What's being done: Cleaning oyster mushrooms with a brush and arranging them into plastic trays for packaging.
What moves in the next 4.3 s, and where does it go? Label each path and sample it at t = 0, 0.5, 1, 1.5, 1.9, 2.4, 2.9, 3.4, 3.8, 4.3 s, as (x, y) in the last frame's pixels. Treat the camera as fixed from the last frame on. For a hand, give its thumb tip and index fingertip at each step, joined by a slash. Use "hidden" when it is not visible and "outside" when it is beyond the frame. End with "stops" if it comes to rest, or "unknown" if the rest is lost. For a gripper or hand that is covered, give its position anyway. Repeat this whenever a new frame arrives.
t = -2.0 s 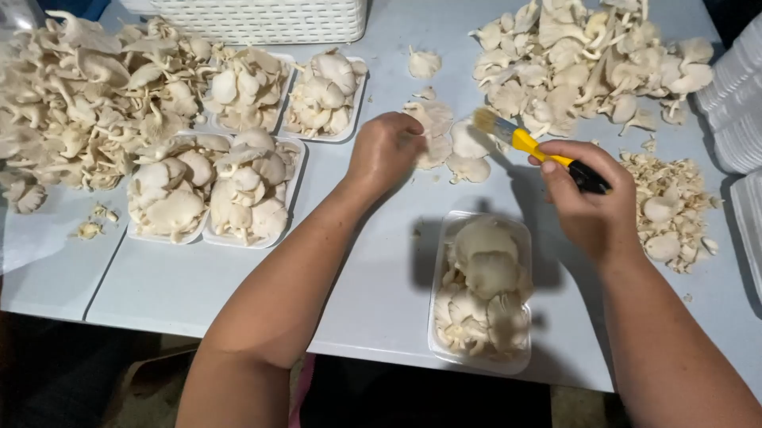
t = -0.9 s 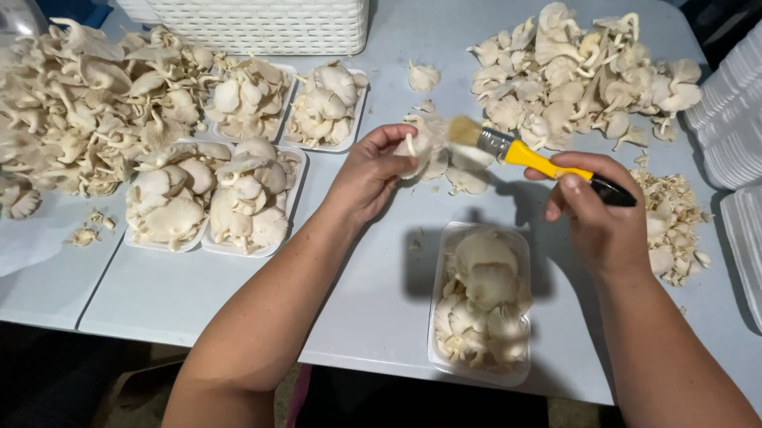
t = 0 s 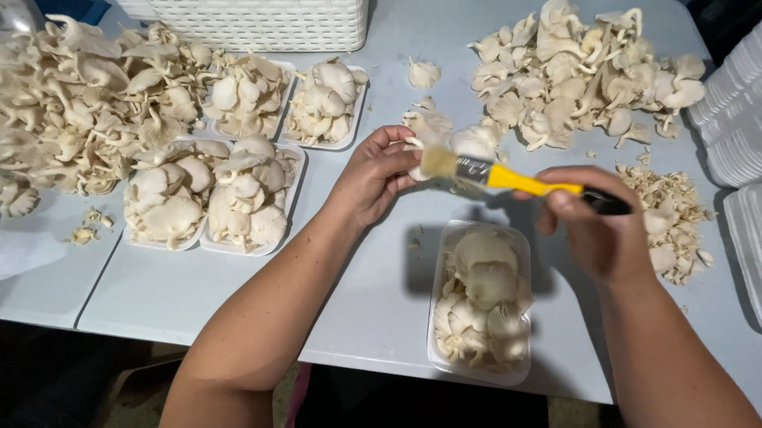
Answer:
yellow and black paintbrush: (518, 180) (521, 181) (537, 171) (560, 157) (553, 161) (552, 163) (551, 163) (544, 165) (539, 167) (548, 160)
small oyster mushroom: (421, 162) (432, 163) (433, 149) (465, 220) (497, 303) (507, 312) (495, 300) stops
left hand: (421, 158)/(410, 138) (424, 149)/(428, 153) (423, 149)/(435, 149) (465, 206)/(477, 207) (497, 283)/(506, 296) (498, 304)/(495, 297) (350, 177)/(370, 162) (365, 192)/(378, 184) (377, 191)/(391, 162) (389, 144)/(388, 132)
right hand: (553, 201)/(542, 186) (557, 198)/(543, 188) (573, 188)/(560, 178) (581, 170)/(570, 163) (572, 172)/(564, 163) (572, 174)/(560, 166) (569, 169)/(562, 166) (563, 172)/(555, 167) (558, 175)/(550, 169) (565, 173)/(558, 163)

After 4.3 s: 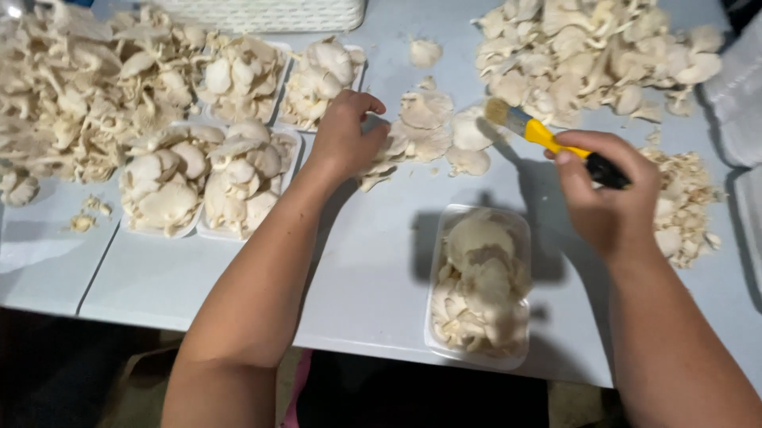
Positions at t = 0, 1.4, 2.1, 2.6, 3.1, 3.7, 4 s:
yellow and black paintbrush: (548, 139) (539, 139) (552, 138) (617, 106) (607, 106) (590, 113) (588, 117)
tiny oyster mushroom: (426, 83) (430, 118) hidden hidden hidden hidden hidden
white oyster mushroom: (470, 130) (470, 130) (470, 130) (470, 130) (500, 90) (500, 77) (436, 77)
left hand: (384, 125)/(383, 112) (429, 128)/(435, 133) (459, 340)/(455, 348) (453, 259)/(455, 259) (498, 132)/(509, 112) (494, 104)/(493, 104) (446, 46)/(444, 52)
right hand: (565, 152)/(559, 142) (563, 144)/(557, 133) (570, 141)/(559, 136) (636, 118)/(629, 105) (613, 124)/(612, 107) (594, 128)/(596, 110) (592, 136)/(592, 118)

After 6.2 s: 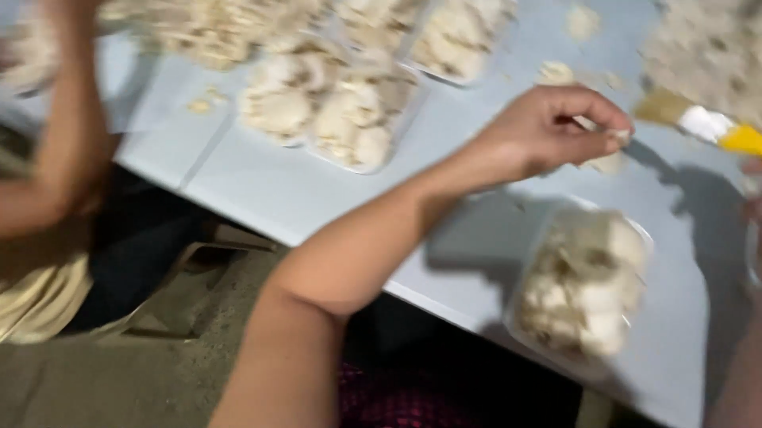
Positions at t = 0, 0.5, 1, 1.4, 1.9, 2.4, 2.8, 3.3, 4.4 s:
yellow and black paintbrush: hidden (750, 163) outside outside outside outside outside outside (746, 163)
white oyster mushroom: (612, 134) (668, 208) (721, 279) hidden hidden hidden hidden hidden hidden
small oyster mushroom cap: hidden hidden hidden hidden hidden hidden hidden (592, 109) (596, 129)
left hand: (624, 143)/(627, 137) (671, 293)/(682, 305) (684, 261)/(672, 271) (646, 242)/(665, 249) (635, 236)/(640, 253) (618, 69)/(593, 82) (551, 120)/(562, 110) (552, 121)/(572, 133) (575, 134)/(580, 144)

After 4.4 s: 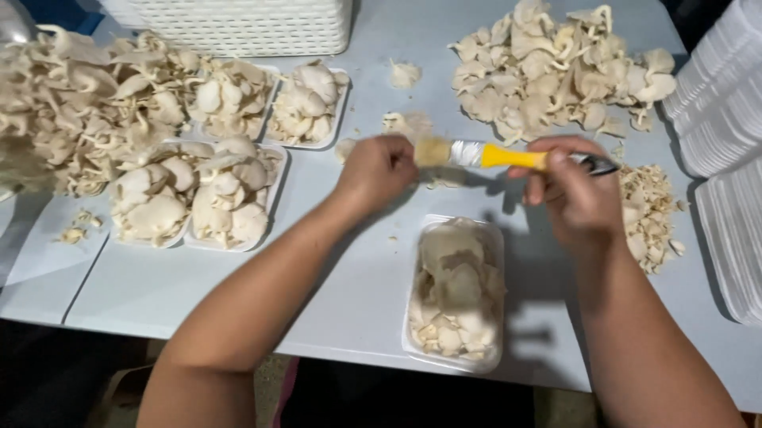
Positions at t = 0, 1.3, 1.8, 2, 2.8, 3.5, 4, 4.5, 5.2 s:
yellow and black paintbrush: (510, 157) (519, 149) (540, 136) (542, 136) (547, 133) (544, 139) (533, 144) (516, 155) (498, 161)
small oyster mushroom cap: (417, 158) (403, 160) (434, 200) (485, 213) hidden hidden hidden hidden hidden
round oyster mushroom: (446, 177) (446, 177) (446, 177) (446, 177) (446, 177) (454, 172) (442, 164) (399, 159) (401, 161)
left hand: (403, 166)/(411, 172) (388, 170)/(382, 177) (432, 209)/(417, 214) (458, 223)/(464, 228) (494, 280)/(495, 272) (417, 189)/(427, 191) (419, 157)/(423, 147) (374, 157)/(372, 151) (380, 159)/(378, 153)
right hand: (549, 155)/(531, 152) (560, 153)/(542, 143) (576, 135)/(564, 130) (578, 135)/(565, 132) (584, 130)/(569, 128) (578, 134)/(564, 133) (576, 142)/(558, 141) (549, 152)/(535, 146) (525, 160)/(512, 155)

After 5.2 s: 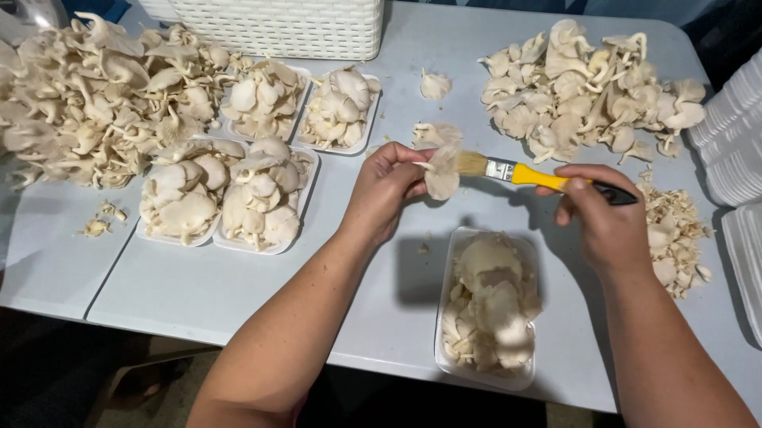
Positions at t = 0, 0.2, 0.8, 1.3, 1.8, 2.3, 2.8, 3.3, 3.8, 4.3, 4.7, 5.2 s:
yellow and black paintbrush: (541, 178) (560, 167) (542, 186) (550, 182) (546, 183) (551, 179) (546, 172) (553, 179) (543, 187) (550, 179) (529, 191) (506, 203)
round oyster mushroom: (442, 172) (442, 171) (446, 164) (453, 169) (450, 169) (445, 168) (456, 186) (439, 159) (432, 173) (433, 170) stops
left hand: (422, 170)/(422, 164) (419, 166)/(418, 162) (418, 170)/(422, 156) (427, 168)/(441, 153) (422, 167)/(436, 147) (426, 181)/(437, 172) (428, 186)/(444, 179) (422, 182)/(418, 175) (440, 183)/(445, 171) (436, 182)/(441, 168) (429, 180)/(436, 168) (426, 180)/(437, 180)
right hand: (569, 180)/(555, 174) (595, 174)/(580, 165) (581, 186)/(563, 179) (588, 180)/(571, 174) (583, 182)/(565, 176) (585, 181)/(573, 171) (579, 181)/(566, 173) (590, 183)/(574, 174) (582, 188)/(565, 182) (578, 186)/(568, 180) (556, 214)/(546, 201) (536, 236)/(527, 218)

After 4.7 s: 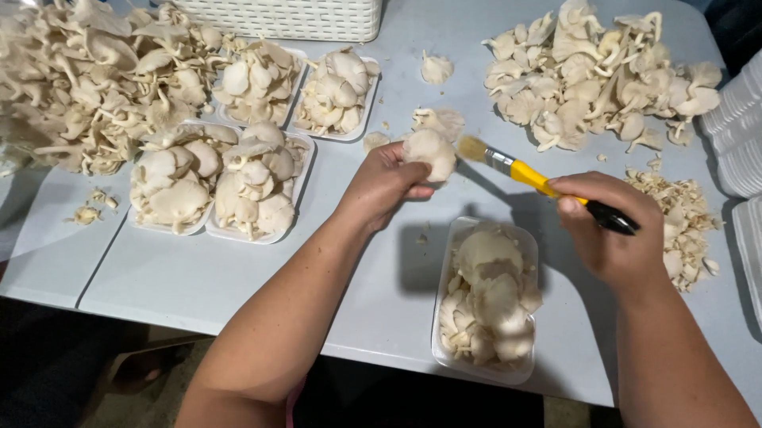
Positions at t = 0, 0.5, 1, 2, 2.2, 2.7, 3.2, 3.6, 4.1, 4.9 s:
yellow and black paintbrush: (536, 180) (512, 193) (519, 186) (526, 186) (537, 183) (549, 184) (561, 179) (586, 162) (585, 164) (575, 167)
round oyster mushroom: (430, 156) (430, 155) (427, 159) (426, 170) (429, 165) (441, 161) (461, 193) (521, 236) (534, 285) hidden
left hand: (431, 168)/(438, 155) (427, 168)/(439, 167) (422, 162)/(431, 158) (425, 183)/(434, 169) (426, 181)/(438, 160) (441, 186)/(454, 157) (431, 183)/(455, 148) (497, 258)/(508, 252) (511, 271)/(535, 265) (503, 274)/(524, 264)
right hand: (564, 204)/(554, 191) (543, 227)/(534, 208) (545, 207)/(537, 192) (550, 206)/(544, 192) (566, 207)/(557, 192) (587, 201)/(575, 187) (602, 181)/(586, 172) (617, 159)/(605, 160) (617, 163)/(601, 164) (604, 166)/(589, 162)

